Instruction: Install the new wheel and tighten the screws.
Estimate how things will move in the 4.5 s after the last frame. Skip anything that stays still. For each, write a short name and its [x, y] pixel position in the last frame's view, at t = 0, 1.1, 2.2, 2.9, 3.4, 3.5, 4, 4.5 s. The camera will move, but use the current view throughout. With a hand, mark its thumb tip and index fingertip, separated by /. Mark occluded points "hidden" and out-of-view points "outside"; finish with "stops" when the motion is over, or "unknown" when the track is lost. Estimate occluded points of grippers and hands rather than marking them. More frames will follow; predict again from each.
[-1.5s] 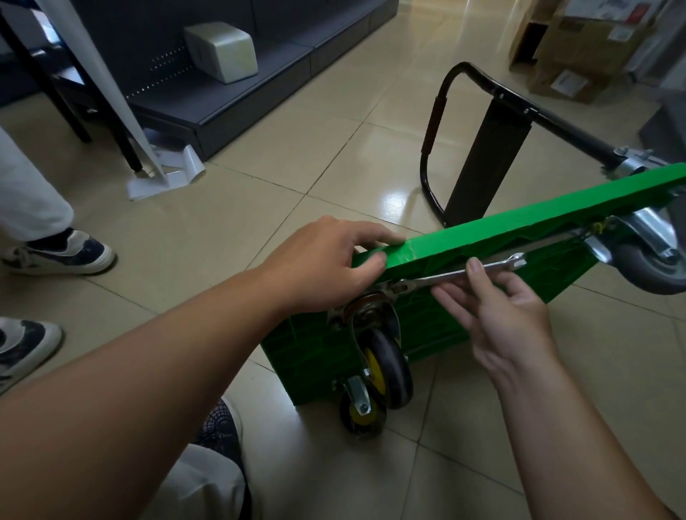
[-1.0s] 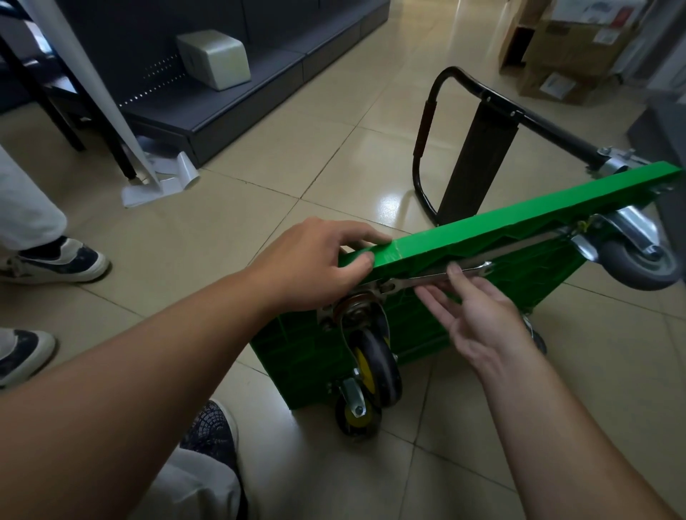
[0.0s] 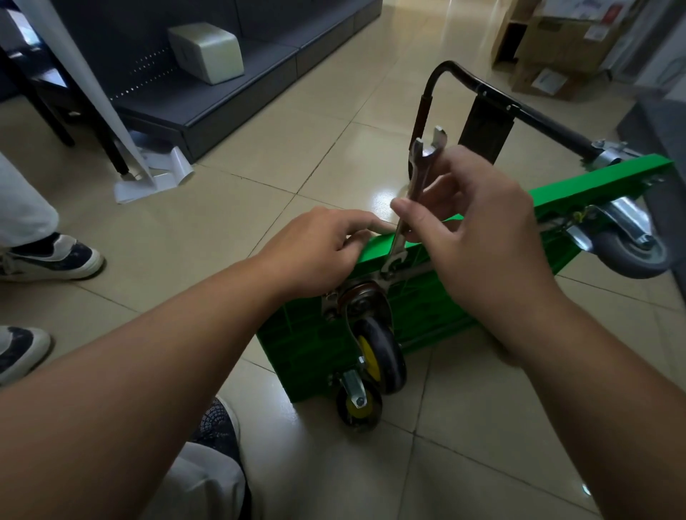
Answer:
silver open-end wrench: [411, 204] [370, 250] [450, 239] [456, 247] [493, 268] [482, 274] [455, 276] [448, 276]
left hand: [367, 232]/[391, 225] [358, 249]/[380, 255] [365, 235]/[394, 225] [381, 239]/[398, 224] [395, 277]/[417, 220] [391, 277]/[421, 226] [386, 289]/[417, 231] [387, 287]/[418, 229]
right hand: [396, 200]/[413, 182] [366, 253]/[372, 241] [457, 224]/[459, 224] [464, 235]/[465, 233] [495, 261]/[499, 263] [483, 268]/[486, 268] [458, 268]/[462, 274] [452, 267]/[453, 272]

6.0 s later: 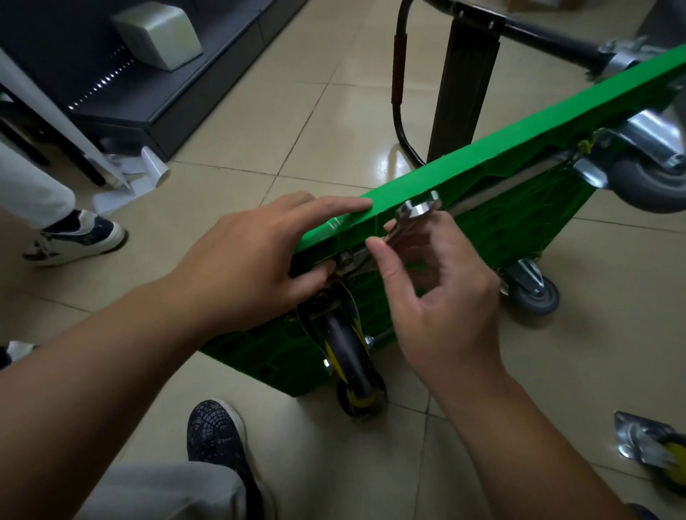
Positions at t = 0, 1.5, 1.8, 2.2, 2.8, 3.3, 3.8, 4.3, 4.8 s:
silver open-end wrench: [388, 236] [406, 240] [403, 274] [406, 305] [393, 236] [411, 242] [388, 300] [434, 264] [393, 233]
left hand: [331, 270]/[368, 194] [329, 261]/[365, 196] [325, 259]/[365, 195] stops
right hand: [383, 242]/[395, 233] [402, 235]/[409, 241] [414, 262]/[409, 269] [415, 295]/[404, 298] [388, 235]/[399, 227] [419, 230]/[423, 234] [390, 293]/[382, 295] [436, 257]/[443, 260] [389, 233]/[398, 226]

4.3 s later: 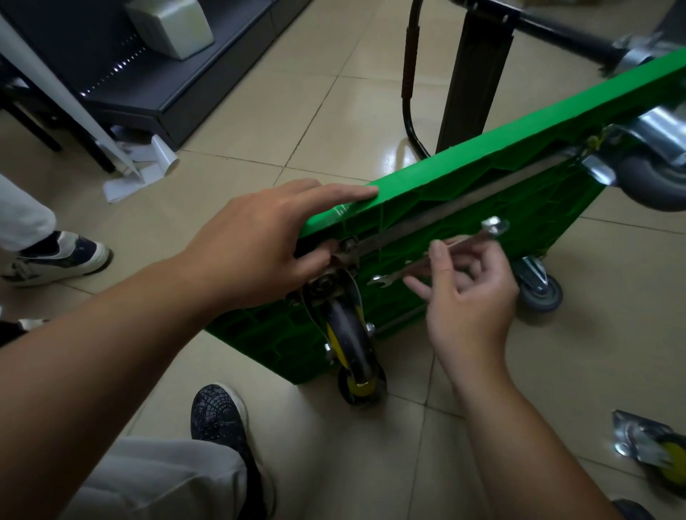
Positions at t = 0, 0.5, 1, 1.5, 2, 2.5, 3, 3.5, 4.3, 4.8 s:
silver open-end wrench: [437, 254] [397, 221] [406, 217] [397, 286] [442, 240] [413, 227] [413, 247] [410, 257] [416, 225] [417, 237]
right hand: [439, 247]/[446, 251] [394, 221]/[403, 215] [397, 214]/[408, 216] [407, 281]/[395, 282] [438, 238]/[448, 236] [405, 222]/[413, 226] [421, 233]/[424, 237] [418, 247]/[416, 251] [409, 223]/[420, 219] [423, 225]/[428, 228]

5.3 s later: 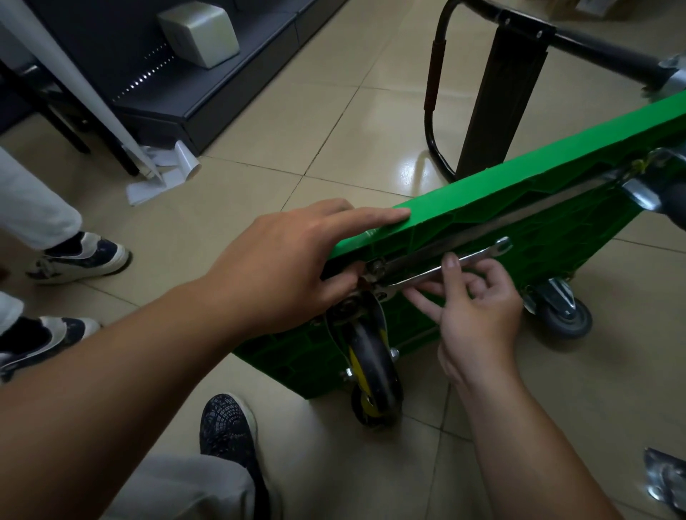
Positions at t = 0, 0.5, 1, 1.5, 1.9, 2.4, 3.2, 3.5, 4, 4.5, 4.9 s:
silver open-end wrench: [442, 269] [440, 270] [428, 301] [441, 247] [441, 242] [444, 245] [475, 267] [443, 234] [445, 244] [442, 253] [445, 263]
right hand: [451, 256]/[457, 264] [449, 264]/[451, 270] [439, 294]/[425, 293] [435, 243]/[447, 236] [437, 235]/[444, 234] [438, 237]/[445, 240] [480, 263]/[483, 267] [431, 232]/[443, 225] [442, 237]/[446, 241] [439, 243]/[448, 249] [445, 253]/[454, 256]

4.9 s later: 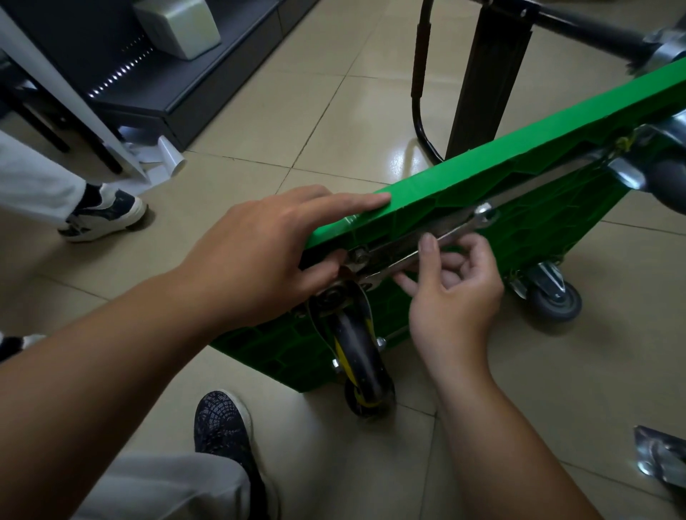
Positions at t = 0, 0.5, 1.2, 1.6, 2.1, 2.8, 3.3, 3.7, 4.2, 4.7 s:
silver open-end wrench: [429, 249] [391, 302] [429, 240] [403, 223] [428, 235] [415, 299] [429, 227] [425, 227] [433, 262] [403, 292]
right hand: [428, 238]/[438, 241] [392, 299]/[381, 298] [424, 237]/[434, 228] [395, 224]/[405, 215] [430, 221]/[443, 226] [427, 293]/[417, 294] [421, 227]/[432, 223] [414, 221]/[426, 219] [442, 249]/[448, 256] [410, 285]/[395, 285]

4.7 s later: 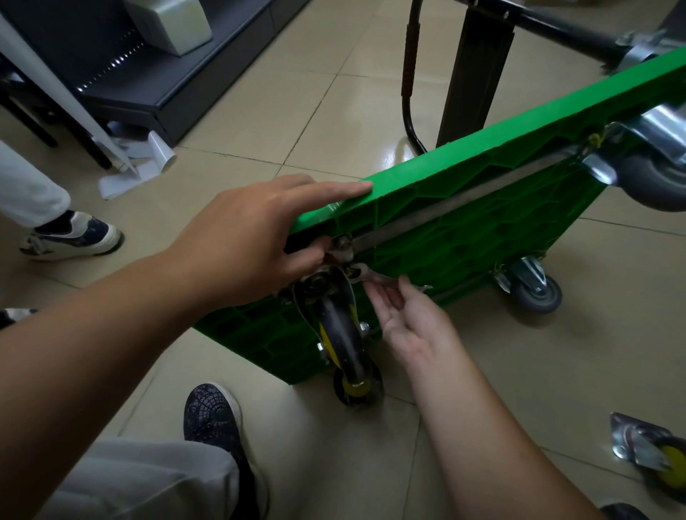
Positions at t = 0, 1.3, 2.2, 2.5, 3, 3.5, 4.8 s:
silver open-end wrench: [388, 282] [408, 221] [405, 265] [418, 225] [408, 220] [414, 240] [437, 249]
right hand: [395, 275]/[381, 276] [406, 213]/[413, 215] [417, 255]/[413, 258] [419, 215]/[426, 220] [402, 216]/[412, 214] [420, 228]/[425, 234] [442, 245]/[449, 246]

